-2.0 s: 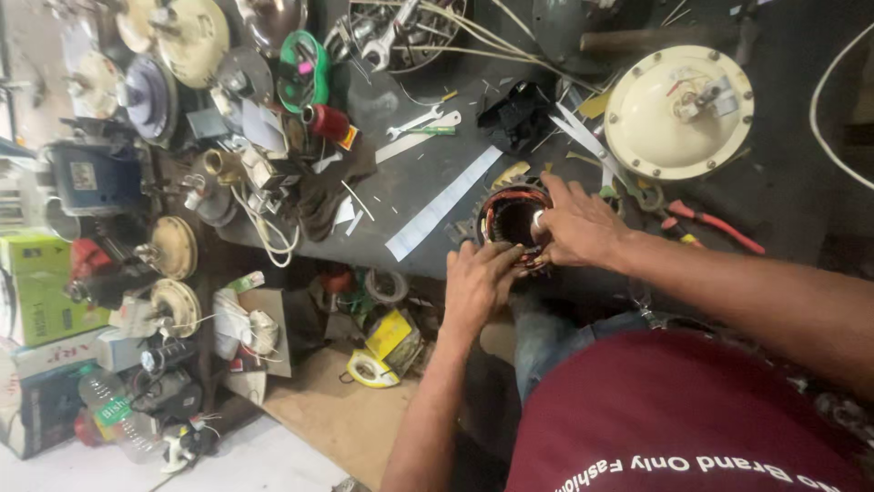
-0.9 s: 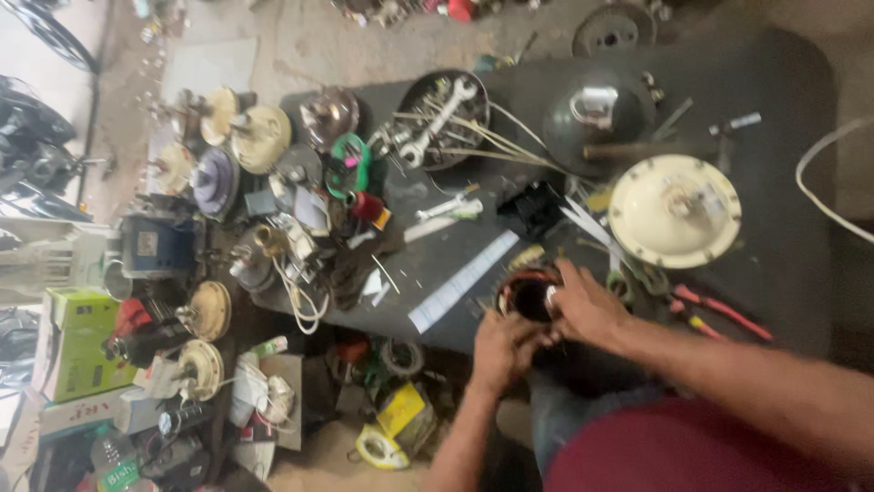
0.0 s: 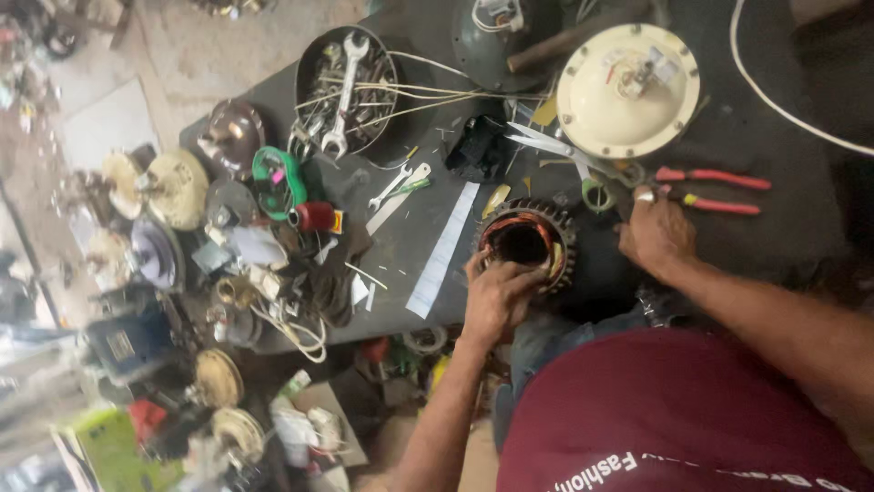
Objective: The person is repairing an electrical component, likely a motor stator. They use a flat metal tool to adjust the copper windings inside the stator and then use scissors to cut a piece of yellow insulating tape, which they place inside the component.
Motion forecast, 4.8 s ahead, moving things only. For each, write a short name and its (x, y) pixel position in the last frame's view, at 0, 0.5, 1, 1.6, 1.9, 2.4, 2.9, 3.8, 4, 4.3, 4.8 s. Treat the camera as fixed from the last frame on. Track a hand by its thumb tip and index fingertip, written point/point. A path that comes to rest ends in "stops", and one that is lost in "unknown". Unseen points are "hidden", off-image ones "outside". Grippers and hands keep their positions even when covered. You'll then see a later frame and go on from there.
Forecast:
motor stator with copper windings: (524, 246) (524, 248) (519, 262) (513, 261) (517, 260) (516, 258) (516, 253) (521, 248) (519, 257) (516, 251) (514, 250)
long flat dark metal bar: hidden (682, 242) (641, 268) (554, 339) (556, 351) (589, 336) (606, 350) (599, 213) (542, 192) (599, 342) (605, 217)
left hand: (530, 286)/(545, 272) (522, 306)/(536, 271) (512, 320)/(529, 280) (509, 322)/(524, 289) (515, 321)/(528, 289) (512, 316)/(519, 274) (527, 309)/(524, 275) (527, 293)/(521, 282) (525, 293)/(519, 285) (521, 292)/(511, 286) (522, 293)/(505, 291)
right hand: (617, 233)/(639, 202) (698, 274)/(718, 264) (582, 289)/(589, 307) (488, 323)/(512, 347) (498, 339)/(532, 360) (520, 326)/(543, 356) (533, 317)/(552, 350) (556, 210)/(585, 249) (506, 227)/(529, 256) (529, 316)/(565, 339) (562, 203)/(592, 243)

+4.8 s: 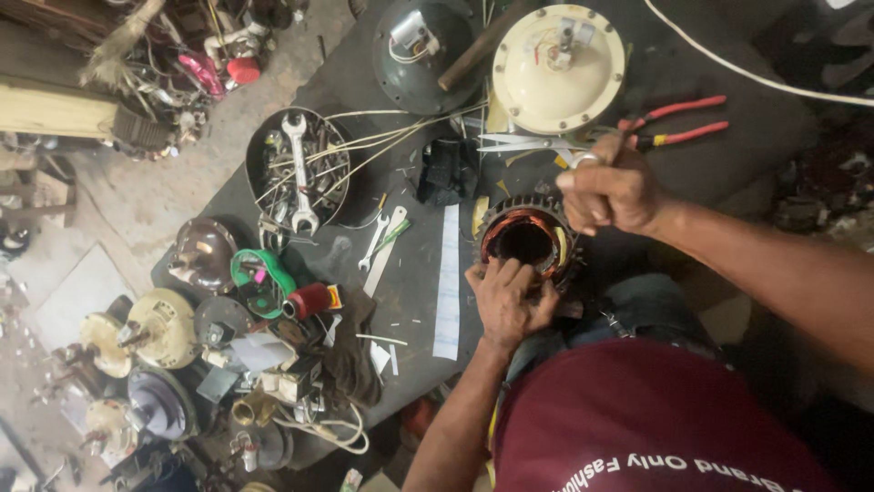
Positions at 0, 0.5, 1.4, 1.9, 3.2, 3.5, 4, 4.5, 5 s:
motor stator with copper windings: (526, 245) (534, 241) (533, 246) (533, 252) (538, 240) (550, 228) (549, 222) (524, 241) (538, 228)
long flat dark metal bar: (609, 171) (625, 178) (638, 284) (640, 197) (484, 318) (468, 237) (473, 231) (523, 214) (549, 133)
left hand: (550, 284)/(532, 288) (550, 286)/(532, 284) (555, 289)/(542, 281) (555, 281)/(537, 291) (566, 286)/(548, 285) (564, 277)/(545, 261) (568, 268)/(544, 256) (552, 284)/(541, 261) (563, 295)/(524, 285)
right hand: (562, 173)/(605, 201) (587, 193)/(617, 227) (570, 288)/(620, 285) (570, 206)/(579, 227) (500, 333)/(493, 294) (491, 255)/(493, 242) (491, 240)/(482, 235) (503, 240)/(530, 243) (541, 174)/(561, 180)

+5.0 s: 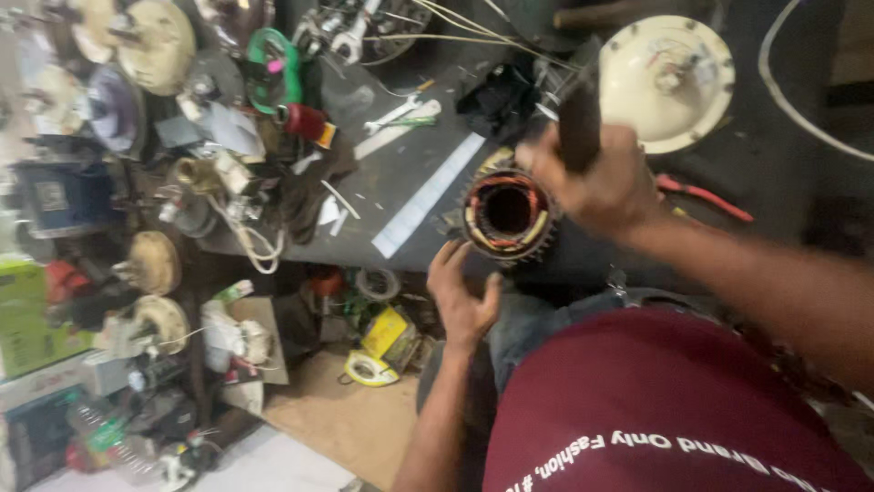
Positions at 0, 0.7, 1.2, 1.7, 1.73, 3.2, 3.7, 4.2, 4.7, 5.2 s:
motor stator with copper windings: (507, 212) (487, 238) (481, 227) (472, 220) (474, 220) (467, 226) (483, 228) stops
long flat dark metal bar: (579, 134) (567, 180) (567, 180) (567, 180) (567, 180) (567, 180) (567, 180) (567, 180) (567, 180) (546, 171)
left hand: (492, 279)/(466, 251) (521, 273)/(433, 263) (519, 269)/(457, 255) (515, 261)/(470, 257) (517, 263)/(472, 258) (490, 287)/(450, 253) (498, 273)/(502, 249) (506, 278)/(511, 255) (496, 270)/(509, 252) (513, 282)/(500, 241)
right hand: (542, 167)/(555, 184) (535, 256)/(505, 176) (524, 258)/(496, 175) (515, 248)/(495, 175) (519, 250)/(499, 175) (523, 261)/(479, 194) (524, 259)/(509, 239) (524, 262)/(508, 234) (525, 260)/(509, 236) (548, 180)/(542, 154)

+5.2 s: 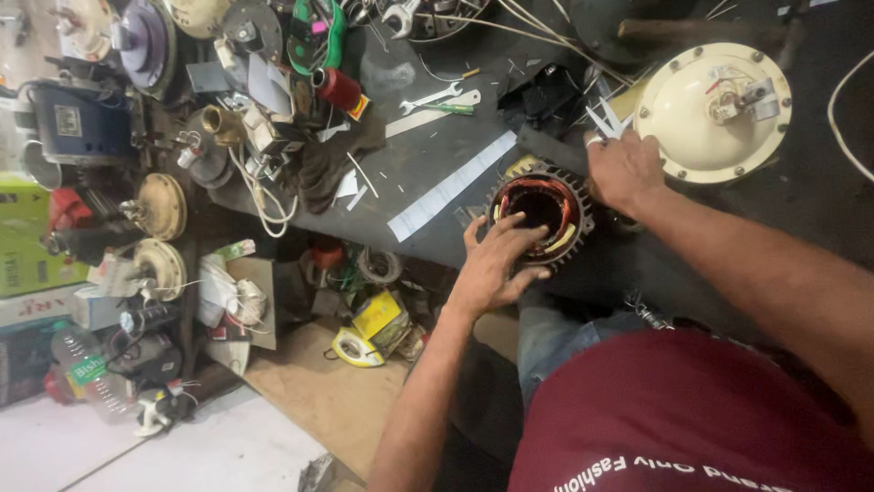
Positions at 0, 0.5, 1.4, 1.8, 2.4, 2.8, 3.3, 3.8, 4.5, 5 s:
long flat dark metal bar: (594, 169) (616, 103) (618, 254) (670, 208) (576, 380) (495, 194) (656, 235) (626, 243) (617, 180) (620, 186)
left hand: (547, 276)/(543, 230) (546, 278)/(540, 245) (545, 275)/(539, 244) (545, 281)/(536, 247) (538, 277)/(540, 250) (547, 285)/(539, 257) (549, 280)/(539, 245) (547, 279)/(540, 251) (563, 271)/(553, 245) (547, 259)/(454, 231)
right hand: (598, 178)/(596, 149) (568, 126)/(573, 137) (542, 262)/(555, 273) (608, 225)/(612, 247) (524, 296)/(534, 285) (469, 260)/(476, 247) (548, 244)/(565, 261) (535, 234)/(552, 246) (615, 199)/(631, 162) (562, 257)/(557, 158)

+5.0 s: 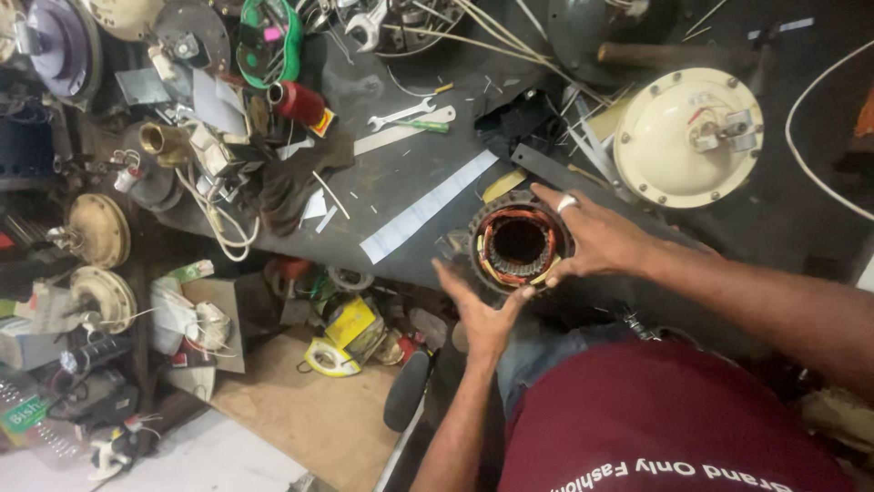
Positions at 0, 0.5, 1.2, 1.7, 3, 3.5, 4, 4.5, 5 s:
curved yellow insulation strip: (503, 186) (503, 186) (503, 186) (503, 186) (467, 181) (473, 187) (392, 175) (491, 252) (540, 292)
rectangular yellow insulation piece with black marks: (608, 122) (608, 122) (608, 122) hidden hidden hidden hidden (544, 192) (543, 265)
left hand: (531, 288)/(431, 260) (525, 291)/(440, 253) (498, 271)/(466, 242) (486, 272)/(476, 243) (457, 181)/(455, 170) (481, 187)/(469, 174) (390, 194)/(372, 170) (488, 264)/(487, 260) (547, 292)/(532, 291)
right hand: (547, 286)/(536, 182) (543, 282)/(537, 179) (533, 245)/(555, 202) (532, 279)/(564, 249) (561, 117)/(562, 112) (579, 119)/(580, 121) (590, 115)/(589, 111) (557, 203)/(557, 182) (562, 279)/(554, 270)

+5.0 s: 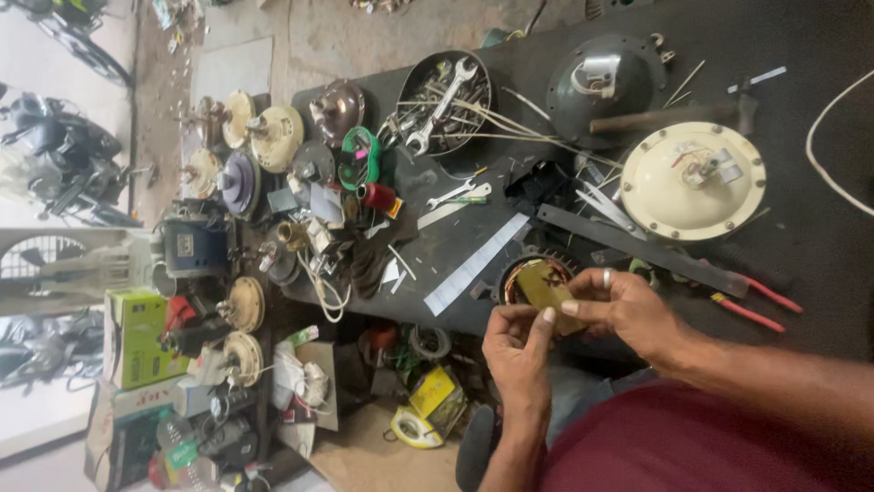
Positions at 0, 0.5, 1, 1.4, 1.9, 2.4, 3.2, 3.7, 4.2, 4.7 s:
curved yellow insulation strip: (535, 306) (549, 333) (547, 338) (550, 334) (546, 319) (554, 305) (544, 293) (547, 289) (561, 260) (548, 213)
rectangular yellow insulation piece with black marks: (549, 292) (559, 305) (549, 305) (539, 302) (556, 312) (562, 297) (541, 275) (547, 280) (566, 251) (557, 205)
left hand: (548, 310)/(538, 312) (522, 341)/(529, 335) (522, 335)/(527, 335) (521, 333)/(515, 315) (537, 305)/(518, 280) (530, 308)/(511, 302) (528, 301)/(527, 303) (532, 293)/(511, 279) (547, 245)/(529, 229) (527, 198)/(513, 188)
right hand: (569, 305)/(565, 299) (564, 291)/(557, 295) (556, 301)/(552, 301) (549, 310)/(545, 304) (559, 313)/(530, 272) (572, 303)/(548, 272) (558, 302)/(557, 281) (565, 305)/(564, 287) (581, 269)/(579, 254) (587, 229)/(586, 200)

